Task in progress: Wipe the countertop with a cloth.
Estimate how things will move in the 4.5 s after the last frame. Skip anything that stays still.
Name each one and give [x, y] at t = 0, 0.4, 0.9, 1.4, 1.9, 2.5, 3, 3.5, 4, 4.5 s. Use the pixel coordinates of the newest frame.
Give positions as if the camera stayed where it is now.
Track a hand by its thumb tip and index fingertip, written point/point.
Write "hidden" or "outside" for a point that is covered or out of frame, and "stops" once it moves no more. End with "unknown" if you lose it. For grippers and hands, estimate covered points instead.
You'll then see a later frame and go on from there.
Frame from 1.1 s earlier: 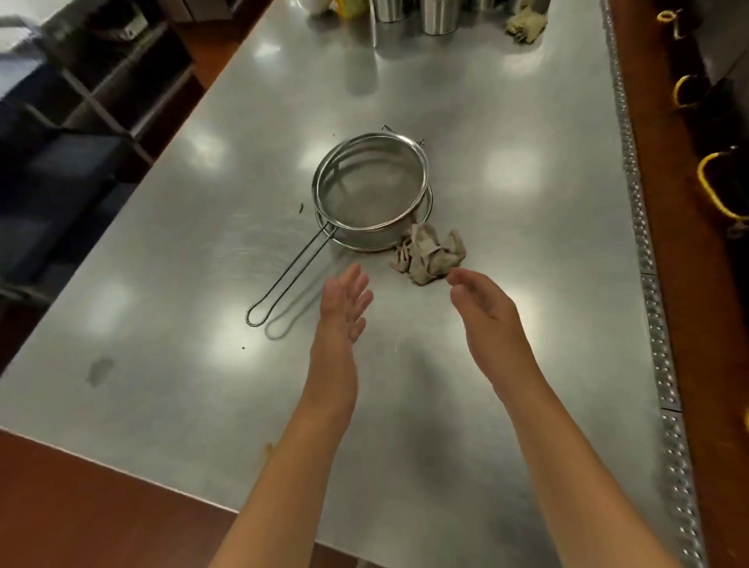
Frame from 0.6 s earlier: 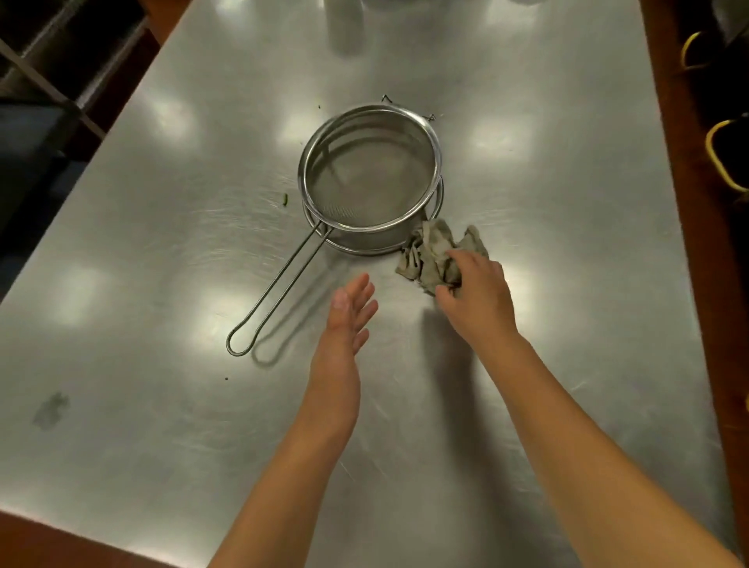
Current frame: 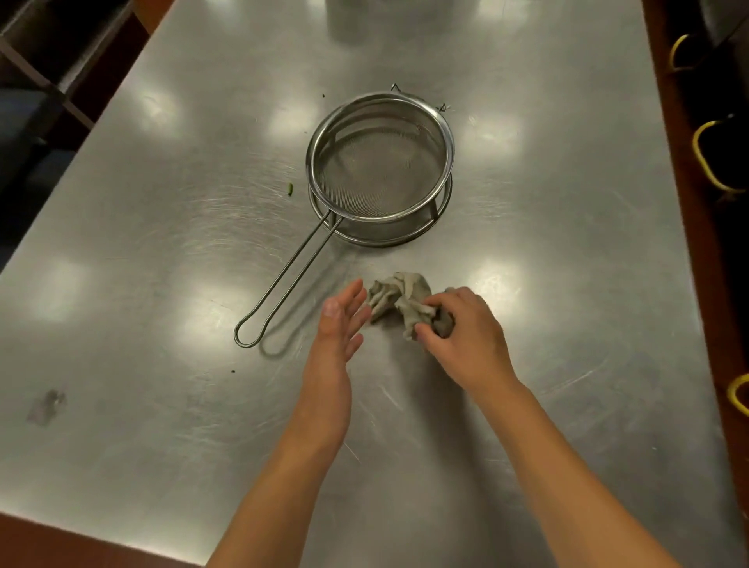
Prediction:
crumpled gray-beige cloth: [410, 303] [402, 338] [398, 336] [356, 417] [358, 446] [257, 493] [219, 561] outside outside [220, 551]
left hand: [334, 299]/[363, 276] [309, 334]/[348, 303] [274, 371]/[319, 334] [209, 463]/[265, 417] outside/[175, 499] outside/[100, 546] outside/[107, 546] outside/[133, 518] outside/[160, 510] outside/[143, 525]
right hand: [417, 325]/[424, 306] [416, 352]/[435, 315] [407, 363]/[413, 324] [364, 448]/[359, 406] [369, 476]/[373, 429] [289, 501]/[273, 467] outside/[220, 543] outside/[221, 541] outside/[226, 538] [230, 563]/[228, 524]

